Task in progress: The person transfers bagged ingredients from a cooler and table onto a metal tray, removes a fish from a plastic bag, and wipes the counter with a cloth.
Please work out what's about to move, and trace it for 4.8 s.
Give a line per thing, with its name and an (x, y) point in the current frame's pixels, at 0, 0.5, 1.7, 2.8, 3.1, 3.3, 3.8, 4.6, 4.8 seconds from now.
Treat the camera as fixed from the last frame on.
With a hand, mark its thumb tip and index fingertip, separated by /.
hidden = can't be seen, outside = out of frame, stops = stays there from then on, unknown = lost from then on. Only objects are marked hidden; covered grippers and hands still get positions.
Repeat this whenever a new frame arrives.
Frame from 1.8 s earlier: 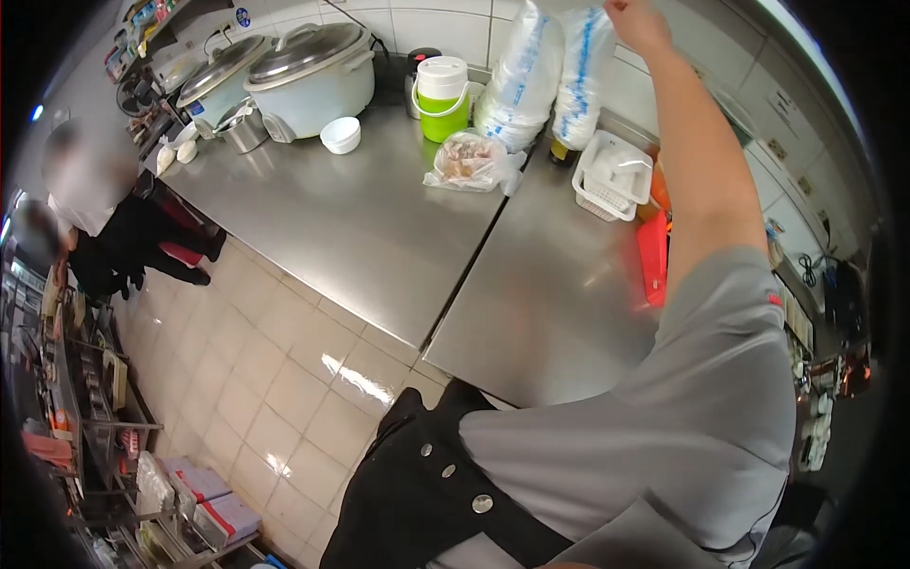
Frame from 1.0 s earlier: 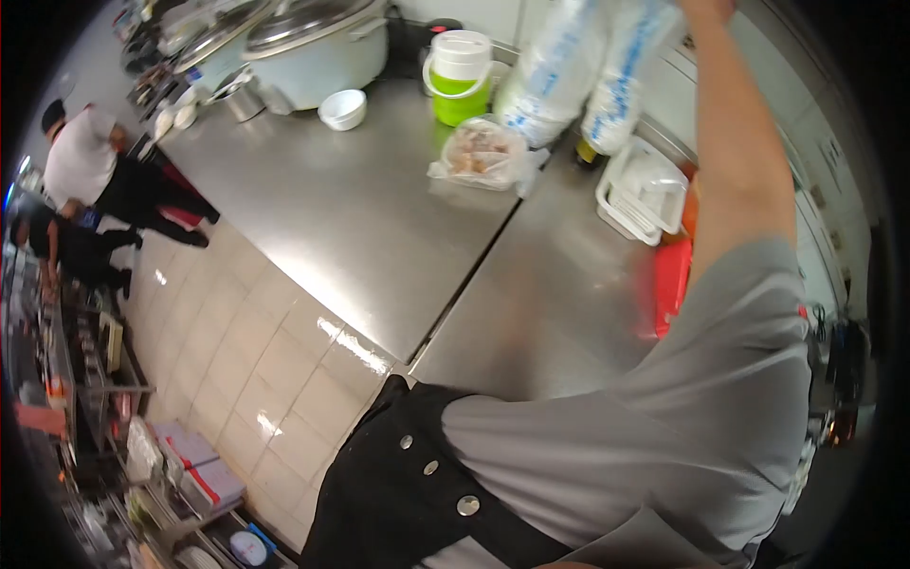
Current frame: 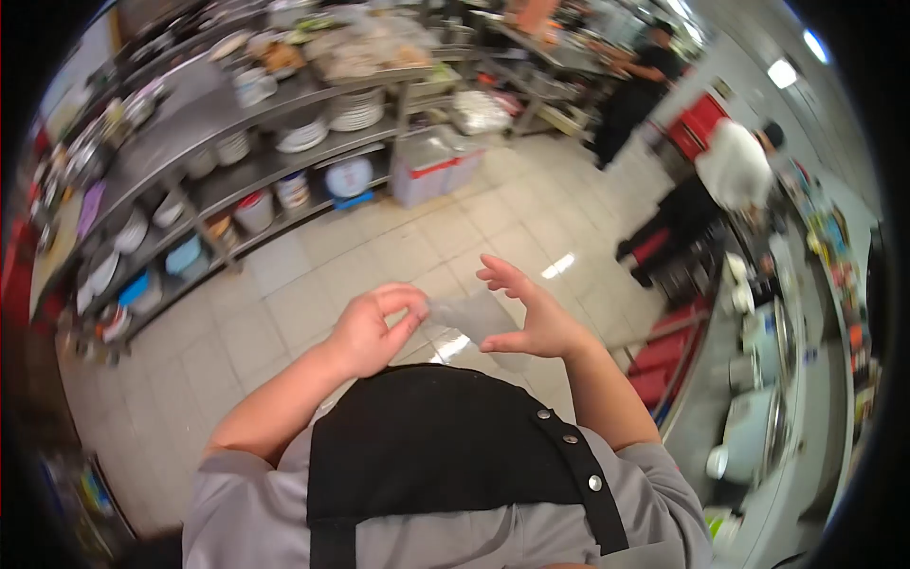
clear plastic bag: (472, 321) (284, 260) (152, 149) stops
dark whole fish: hidden hidden (40, 231) (43, 238) (41, 237) (36, 233) (46, 177) (142, 114) (145, 121)
left hand: (421, 312)/(423, 311) (210, 257)/(215, 266) (63, 278)/(67, 280) (31, 248)/(34, 251) (25, 244)/(30, 243) unknown
right hand: (484, 336)/(487, 273) (332, 240)/(333, 245) (158, 129)/(168, 137) (182, 172)/(190, 177) (178, 174)/(186, 179) (173, 173)/(180, 178) (159, 159)/(164, 161) (157, 108)/(153, 117) (156, 116)/(154, 120)

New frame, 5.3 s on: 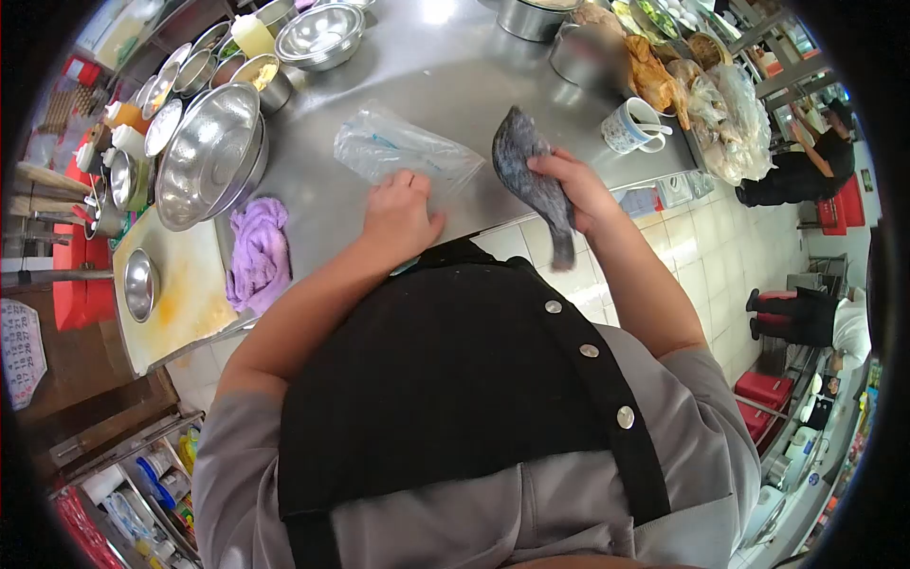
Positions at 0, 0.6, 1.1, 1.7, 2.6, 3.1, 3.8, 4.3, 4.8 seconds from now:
clear plastic bag: (407, 152) (402, 150) (338, 180) (356, 238) (215, 341) (227, 300) (244, 257) (304, 155) (367, 146)
dark whole fish: (529, 174) (495, 207) (459, 195) (408, 214) (188, 331) (205, 294) (218, 262) (286, 171) (350, 144)
purple cloth: (257, 255) (257, 255) (257, 255) (257, 255) (364, 216) (511, 167) (333, 152) (304, 165) (304, 165)
left hand: (436, 206)/(423, 192) (435, 190)/(433, 186) (436, 183)/(439, 169) (384, 230)/(373, 210) (166, 316)/(184, 296) (177, 266)/(191, 252) (193, 256)/(201, 250) (224, 123)/(232, 120) (348, 180)/(332, 122)
right hand: (532, 161)/(523, 150) (485, 191)/(476, 191) (433, 175)/(424, 168) (395, 196)/(380, 191) (393, 225)/(376, 199) (542, 179)/(533, 152) (340, 181)/(315, 156) (293, 157)/(293, 146) (339, 164)/(335, 155)

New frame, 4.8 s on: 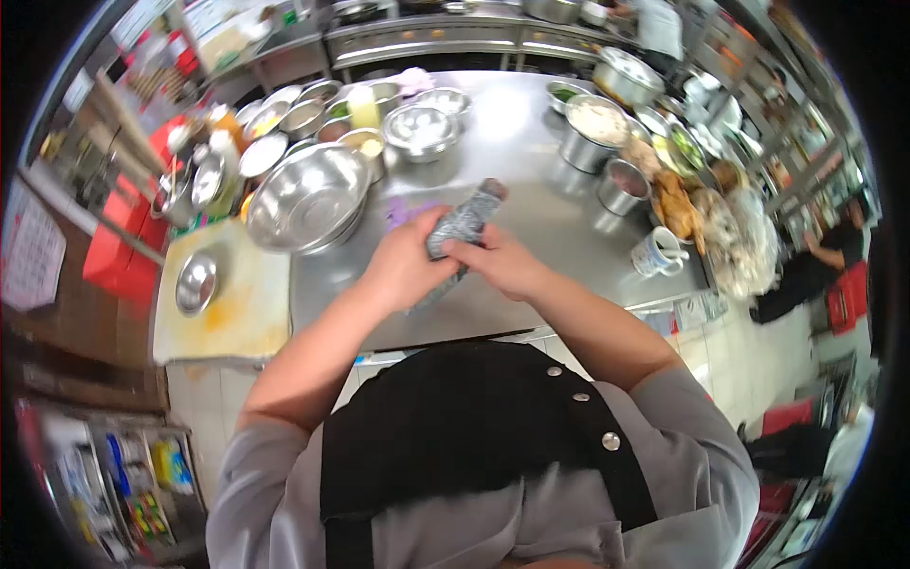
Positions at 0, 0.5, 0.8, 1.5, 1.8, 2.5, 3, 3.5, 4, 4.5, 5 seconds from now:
clear plastic bag: (455, 239) (428, 272) (448, 271) (522, 282) (550, 292) (384, 235) (381, 233) (397, 209) (446, 176) (418, 209) (407, 250)
dark whole fish: (458, 233) (429, 268) (450, 268) (522, 282) (550, 292) (383, 232) (380, 230) (395, 204) (444, 172) (417, 206) (407, 247)
small steel bowl: (196, 283) (196, 283) (196, 283) (203, 234) (230, 162) (217, 222) (218, 223) (233, 201) (305, 180) (237, 160) (324, 146)
large steel colander: (309, 196) (309, 196) (309, 196) (309, 196) (309, 196) (309, 196) (306, 197) (324, 160) (380, 97) (350, 140) (310, 199)
left hand: (456, 260)/(450, 213) (437, 263)/(435, 241) (254, 255)/(253, 251) (194, 263)/(204, 265) (216, 192)/(225, 194) (195, 256)/(204, 256) (191, 253)/(200, 253) (200, 230)/(209, 229) (249, 203)/(247, 181) (207, 196)/(208, 194) (273, 159)/(280, 160)
right hand: (447, 246)/(442, 238) (442, 276)/(431, 257) (465, 265)/(455, 260) (538, 279)/(525, 275) (569, 293)/(555, 284) (354, 180)/(363, 209) (357, 193)/(358, 198) (380, 150)/(380, 154) (452, 112)/(448, 116) (411, 148)/(410, 152) (415, 196)/(412, 204)

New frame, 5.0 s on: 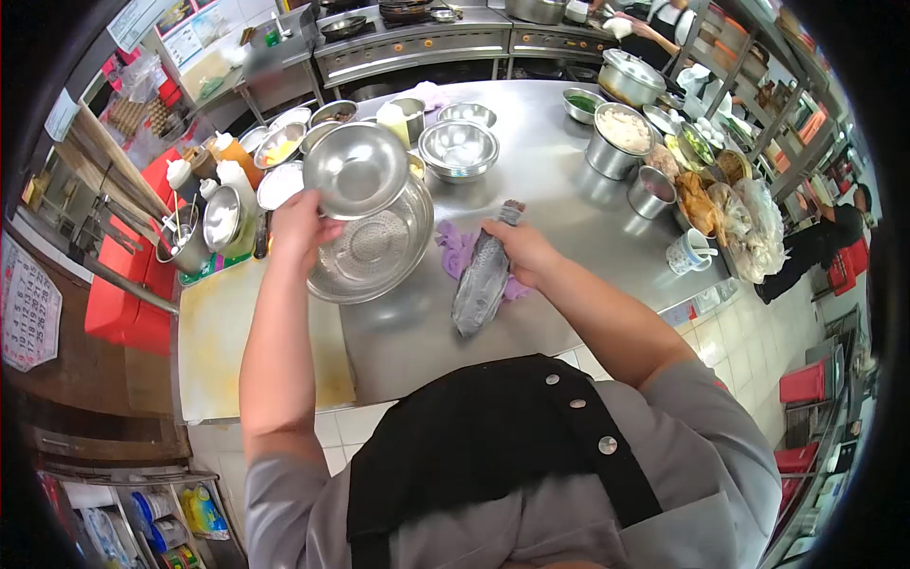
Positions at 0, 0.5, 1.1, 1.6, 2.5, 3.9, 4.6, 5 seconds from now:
clear plastic bag: (482, 280) (511, 278) (464, 285) (435, 320) (565, 401) (299, 390) (186, 339) (175, 349)
dark whole fish: (482, 277) (510, 269) (462, 281) (435, 320) (565, 401) (303, 393) (186, 339) (175, 349)
small steel bowl: (355, 171) (459, 144) stops
left hand: (319, 190)/(324, 191) (529, 273)/(517, 247) (464, 263)/(467, 255) (381, 280)/(395, 266) (574, 403)/(573, 388) (245, 394)/(248, 380) (200, 358)/(204, 368) (200, 370)/(197, 372)
right hand: (485, 223)/(481, 232) (514, 227)/(506, 235) (482, 307)/(466, 300) (458, 332)/(439, 328) (562, 436)/(556, 393) (325, 378)/(303, 406) (352, 393)/(348, 407) (408, 405)/(402, 415)

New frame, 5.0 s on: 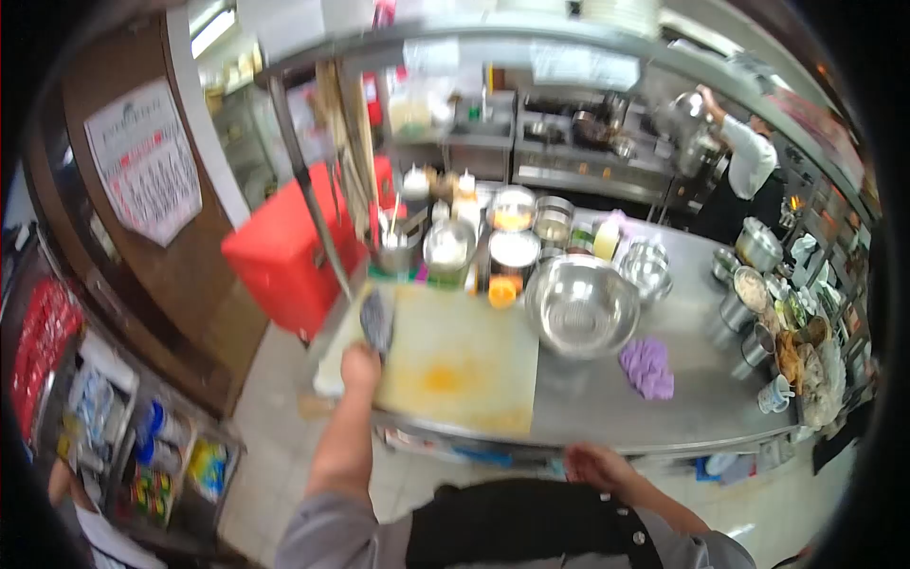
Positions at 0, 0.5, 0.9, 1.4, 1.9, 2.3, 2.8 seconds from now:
clear plastic bag: (375, 320) hidden hidden hidden hidden hidden (437, 348)
dark whole fish: (375, 320) hidden hidden hidden hidden hidden (437, 348)
left hand: (376, 351)/(369, 353) (440, 179)/(417, 143) (464, 105)/(442, 58) (472, 113)/(456, 63) (511, 113)/(504, 63) (521, 111)/(514, 66) (519, 87)/(522, 40)
right hand: (582, 446)/(570, 455) (658, 419)/(662, 421) stops

